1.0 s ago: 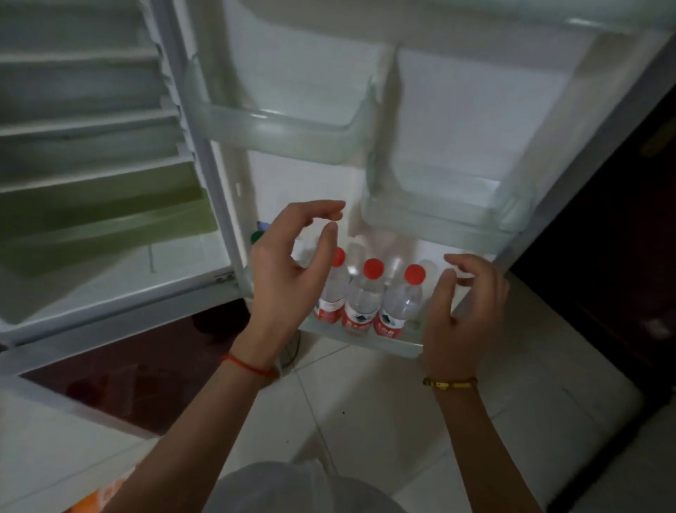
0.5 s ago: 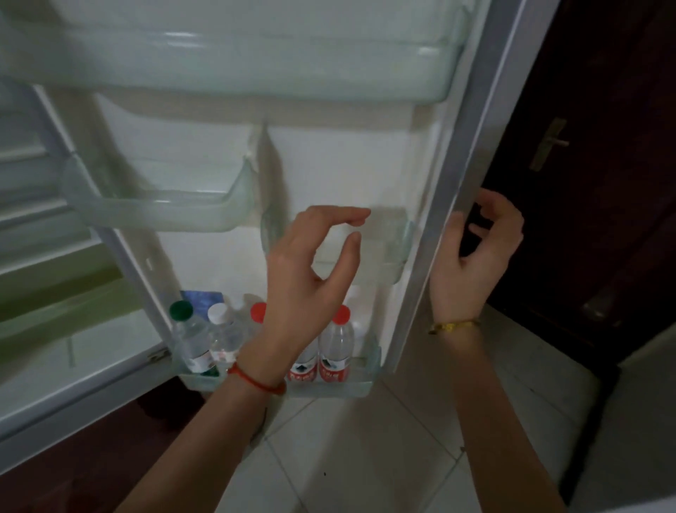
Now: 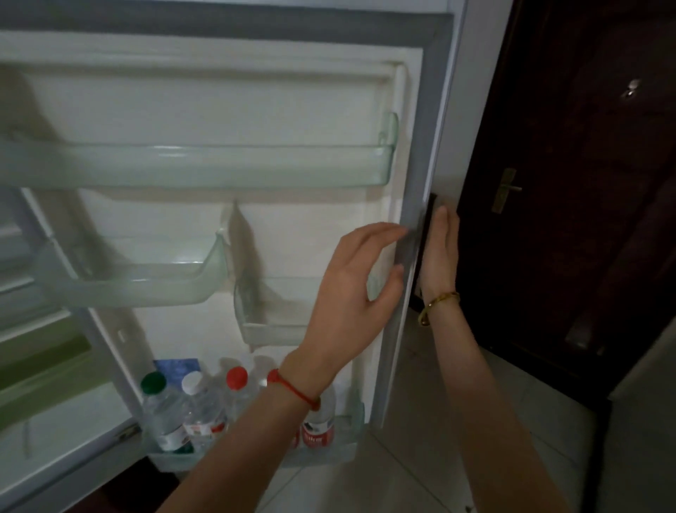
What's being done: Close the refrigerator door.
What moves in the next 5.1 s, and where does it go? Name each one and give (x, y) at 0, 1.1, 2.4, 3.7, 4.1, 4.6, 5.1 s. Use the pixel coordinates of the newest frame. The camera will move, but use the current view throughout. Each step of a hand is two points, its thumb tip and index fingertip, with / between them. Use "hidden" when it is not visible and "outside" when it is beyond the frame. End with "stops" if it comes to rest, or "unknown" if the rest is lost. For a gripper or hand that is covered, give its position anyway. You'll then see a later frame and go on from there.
dark red refrigerator door: (238, 227) (194, 271) outside outside outside outside outside
left hand: (393, 266)/(399, 231) (402, 366)/(410, 302) unknown
right hand: (443, 208)/(445, 200) (450, 252)/(435, 243) outside outside outside outside outside

